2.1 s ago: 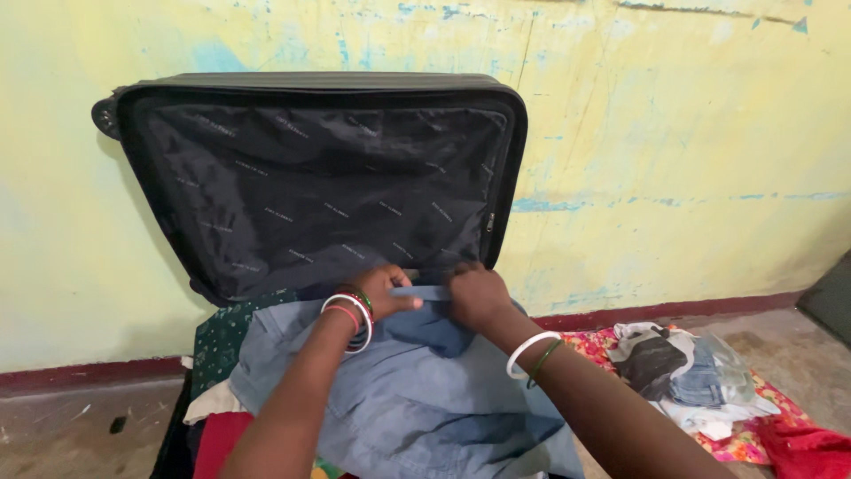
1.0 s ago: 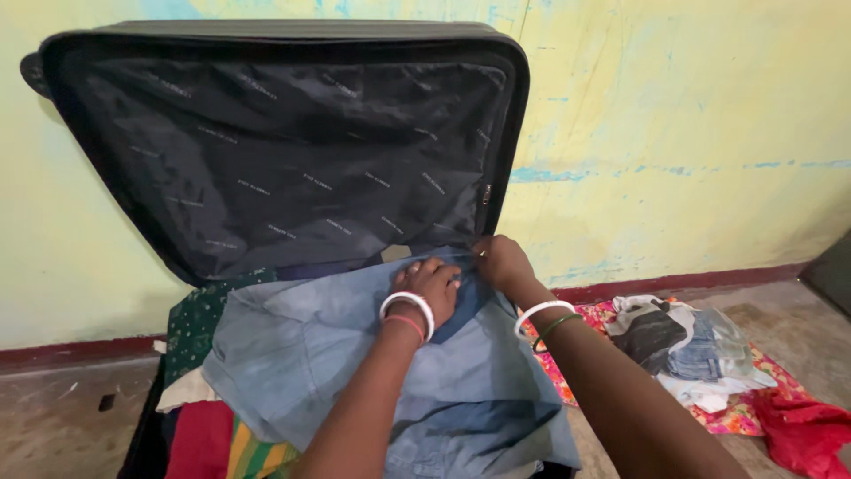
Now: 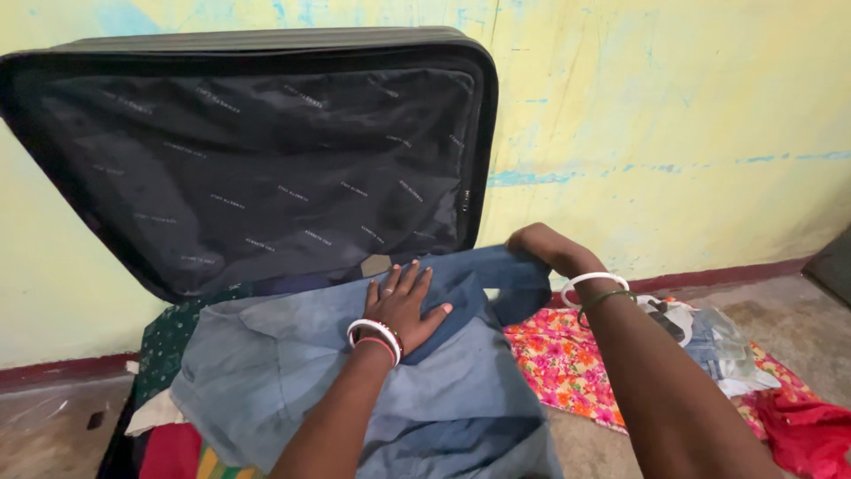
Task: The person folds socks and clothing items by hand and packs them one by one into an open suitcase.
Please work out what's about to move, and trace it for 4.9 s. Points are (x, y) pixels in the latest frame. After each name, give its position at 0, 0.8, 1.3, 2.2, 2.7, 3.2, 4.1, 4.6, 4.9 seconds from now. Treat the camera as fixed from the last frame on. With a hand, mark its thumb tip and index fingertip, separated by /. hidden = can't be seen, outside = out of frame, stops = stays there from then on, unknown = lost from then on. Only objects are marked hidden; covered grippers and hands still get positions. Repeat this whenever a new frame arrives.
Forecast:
blue denim shirt: (372, 366) (360, 371) (364, 377) (357, 374) (353, 369) (338, 371) (361, 366) (357, 367) (368, 364)
left hand: (446, 309)/(425, 269) (439, 316)/(426, 273) (358, 306)/(354, 280) (401, 284)/(397, 266) (439, 262)/(422, 257) (428, 253)/(412, 255) (451, 291)/(456, 274) (449, 297)/(438, 266) (449, 298)/(437, 264)
right hand: (513, 242)/(506, 253) (431, 291)/(432, 269) (438, 301)/(443, 272) (438, 305)/(448, 272) (437, 310)/(467, 274) (437, 314)/(466, 279) (460, 307)/(476, 309) (478, 293)/(487, 309) (482, 266)/(486, 267)

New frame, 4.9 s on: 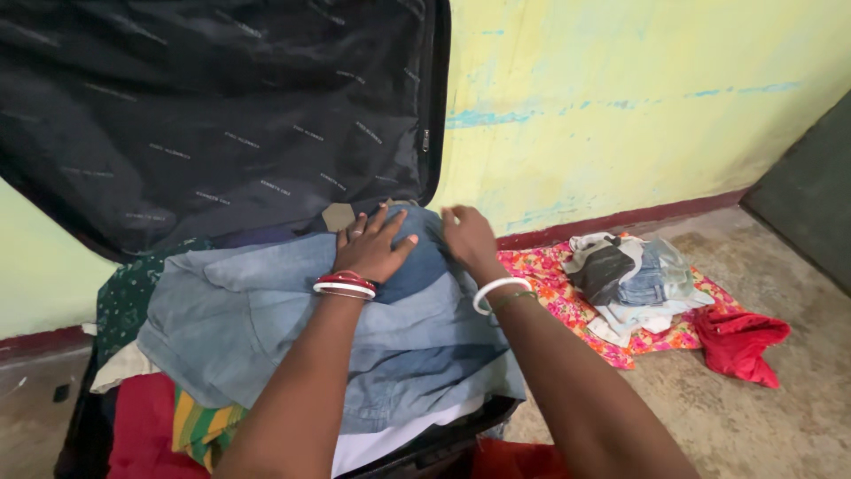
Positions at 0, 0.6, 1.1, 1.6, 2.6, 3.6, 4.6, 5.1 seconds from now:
left hand: (415, 242)/(402, 211) (418, 244)/(389, 205) (417, 242)/(385, 203) (390, 234)/(389, 222) (384, 236)/(387, 228) (356, 260)/(335, 236) (278, 271)/(258, 250) (272, 277)/(240, 254)
right hand: (447, 209)/(451, 212) (426, 228)/(427, 216) (444, 236)/(445, 248) (393, 234)/(388, 220) (392, 239)/(390, 226) (387, 235)/(394, 210) (292, 286)/(297, 257) (323, 287)/(331, 256)

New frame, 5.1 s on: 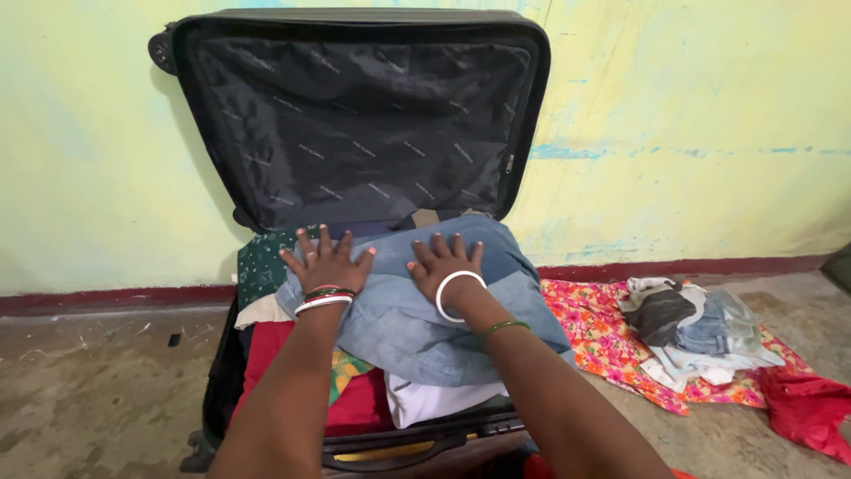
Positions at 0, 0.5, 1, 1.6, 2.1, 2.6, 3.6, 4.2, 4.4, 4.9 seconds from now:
blue denim shirt: (415, 295) (418, 296) (415, 297) (418, 301) (417, 296) (418, 299) (418, 290) (431, 269) (429, 268) (408, 255)
left hand: (371, 252)/(345, 231) (365, 249)/(342, 231) (364, 249)/(341, 234) (421, 225)/(400, 203) (451, 247)/(432, 229) (452, 255)/(433, 234) (487, 300)/(478, 297) (460, 226)/(454, 228) (474, 247)/(451, 231) (412, 247)/(391, 235)
right hand: (413, 264)/(419, 242) (411, 260)/(419, 240) (412, 257)/(421, 230) (414, 257)/(422, 230) (470, 251)/(464, 231) (471, 249)/(472, 227) (470, 246)/(475, 231) (504, 286)/(495, 264) (526, 269)/(513, 257) (471, 240)/(469, 228)

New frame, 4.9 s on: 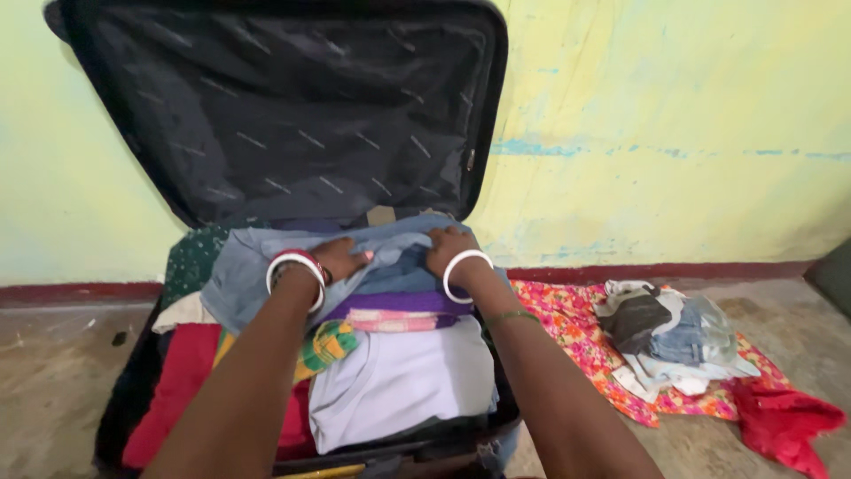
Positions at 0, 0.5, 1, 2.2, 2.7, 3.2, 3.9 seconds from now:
blue denim shirt: (366, 263) (370, 262) (361, 268) (362, 269) (352, 265) (346, 258) (346, 256)
left hand: (370, 255)/(351, 242) (366, 252)/(351, 254) (367, 258)/(354, 263) (366, 264)/(354, 256) (360, 237)/(339, 248) (364, 232)/(364, 239) (363, 227)/(368, 216)
right hand: (432, 250)/(432, 236) (440, 251)/(444, 244) (451, 229)/(457, 225) (427, 216)/(430, 216) (402, 206)/(400, 207) (390, 209)/(389, 210) (390, 209)/(391, 209)

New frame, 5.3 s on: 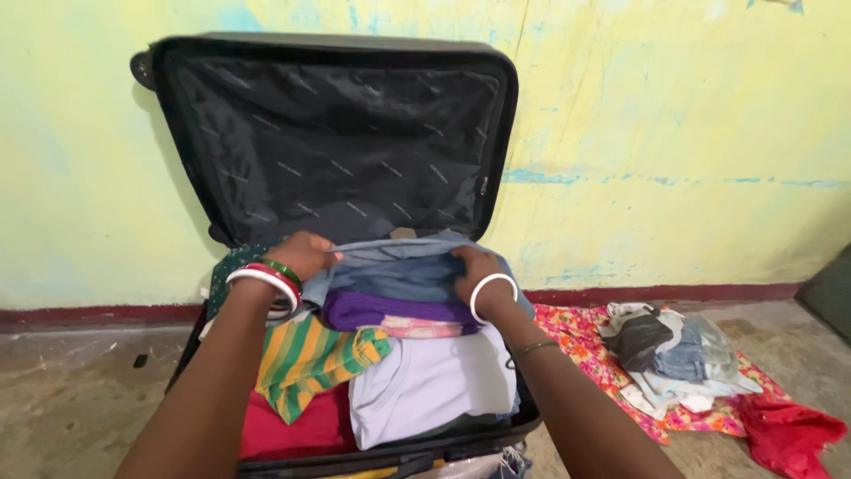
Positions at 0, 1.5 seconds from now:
blue denim shirt: (379, 270) (391, 301)
left hand: (339, 258)/(327, 254) (380, 303)/(368, 297)
right hand: (458, 277)/(454, 252) (435, 295)/(435, 287)

